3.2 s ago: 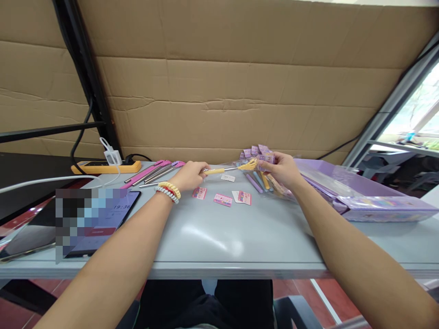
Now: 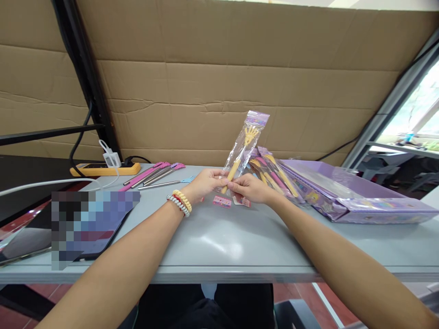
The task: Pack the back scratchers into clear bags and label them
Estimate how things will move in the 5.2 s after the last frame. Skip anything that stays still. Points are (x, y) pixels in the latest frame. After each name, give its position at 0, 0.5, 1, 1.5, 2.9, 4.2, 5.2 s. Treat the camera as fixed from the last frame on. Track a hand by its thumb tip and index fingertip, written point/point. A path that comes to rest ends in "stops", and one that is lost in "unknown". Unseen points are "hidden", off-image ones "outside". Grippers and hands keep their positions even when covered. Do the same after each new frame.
yellow back scratcher: (241, 156) (239, 158) (238, 159) (237, 159) (230, 169) (226, 158) (293, 166)
clear bag with purple header: (244, 149) (242, 151) (240, 153) (239, 152) (230, 165) (221, 152) (290, 164)
left hand: (234, 181)/(237, 179) (233, 184)/(235, 180) (233, 185)/(235, 182) (232, 188)/(233, 183) (231, 188)/(227, 189) (239, 178)/(243, 190) (233, 194)/(233, 192)
right hand: (225, 185)/(236, 198) (226, 188)/(234, 199) (226, 188)/(236, 197) (227, 190)/(233, 196) (226, 190)/(239, 195) (230, 185)/(253, 184) (296, 169)/(301, 177)

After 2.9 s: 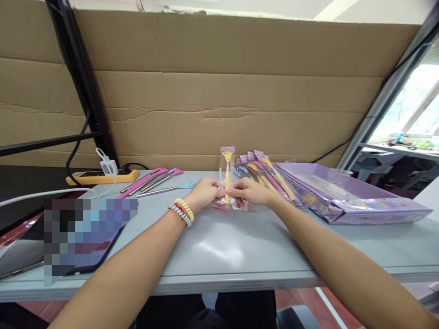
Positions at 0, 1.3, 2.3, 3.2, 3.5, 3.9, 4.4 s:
yellow back scratcher: (227, 174) (223, 164) (289, 169) (285, 177) stops
clear bag with purple header: (227, 170) (218, 157) (286, 167) (284, 174) stops
left hand: (229, 193)/(225, 193) (236, 183)/(241, 194) (231, 199)/(231, 197) (222, 197)/(223, 195) (212, 193)/(215, 192) (218, 200)/(216, 201) (218, 201)/(217, 200)
right hand: (224, 195)/(237, 200) (228, 190)/(251, 188) (293, 172)/(297, 179) unknown

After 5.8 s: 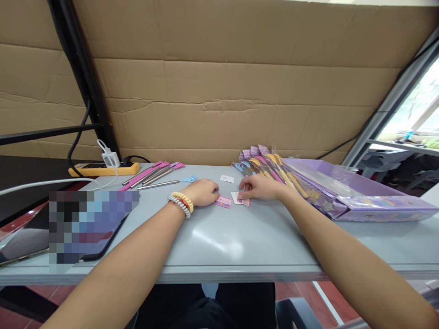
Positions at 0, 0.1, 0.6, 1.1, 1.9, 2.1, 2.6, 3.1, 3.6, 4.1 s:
blue telescopic back scratcher: (167, 183) (167, 183) (171, 182) (187, 181) (221, 179) (221, 180) (218, 181) (219, 183) (219, 183) (221, 178)
left hand: (219, 195)/(218, 193) (214, 189)/(214, 189) (184, 178)/(181, 177) unknown
right hand: (238, 198)/(241, 194) (238, 199)/(241, 193) (239, 200)/(241, 194) (237, 196)/(242, 195) (237, 182)/(248, 186) (238, 180)/(250, 185) (235, 183)/(249, 188) (236, 187)/(247, 190) (237, 185)/(244, 190) (237, 178)/(234, 178)

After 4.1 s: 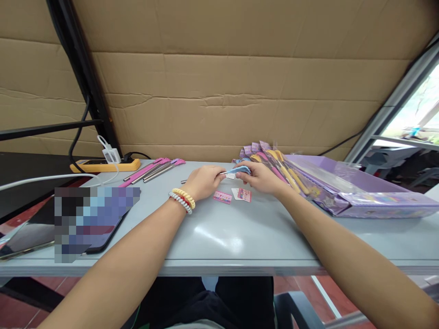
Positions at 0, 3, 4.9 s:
blue telescopic back scratcher: (222, 174) (262, 153) (252, 158)
left hand: (224, 175)/(227, 176) (191, 166)/(187, 167) unknown
right hand: (237, 174)/(235, 175) (326, 128)/(318, 144) (245, 156)/(240, 163)

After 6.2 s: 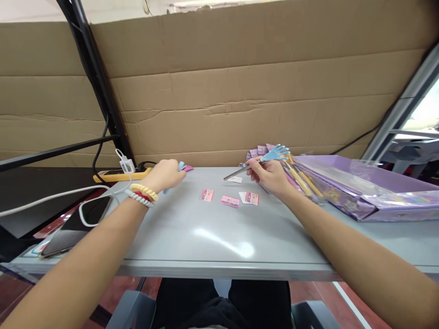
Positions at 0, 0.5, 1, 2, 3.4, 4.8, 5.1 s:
blue telescopic back scratcher: (257, 163) (270, 158) (263, 162) (259, 167) (240, 178) (240, 175) (236, 178)
light blue handle grip: (180, 167) (228, 173) hidden hidden (186, 185) (210, 177) (209, 178)
left hand: (185, 172)/(178, 177) (231, 171)/(224, 180) (226, 175)/(227, 179) (231, 180)/(230, 183) (213, 183)/(210, 189) (206, 181)/(203, 183) (205, 183)/(201, 184)
right hand: (250, 159)/(247, 167) (270, 147)/(268, 157) (262, 158)/(264, 161) (255, 161)/(254, 175) (252, 177)/(255, 180) (252, 174)/(263, 179) (246, 176)/(258, 182)

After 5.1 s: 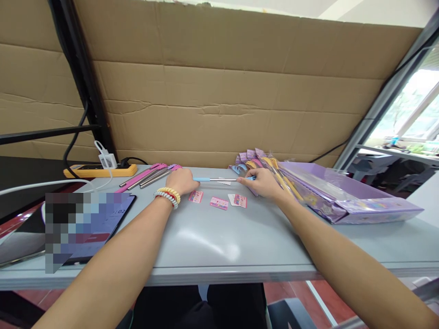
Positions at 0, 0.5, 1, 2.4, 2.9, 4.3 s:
light blue handle grip: (198, 179) (198, 182) (199, 183) (201, 175) (202, 175) (208, 180)
left hand: (195, 184)/(190, 185) (197, 187)/(189, 187) (209, 187)/(189, 187) (213, 175)/(196, 184) (209, 175)/(196, 184) (215, 180)/(201, 188)
right hand: (237, 179)/(247, 185) (231, 183)/(249, 191) (232, 188)/(246, 200) (263, 153)/(257, 166) (254, 175)/(255, 178) (236, 182)/(243, 192)

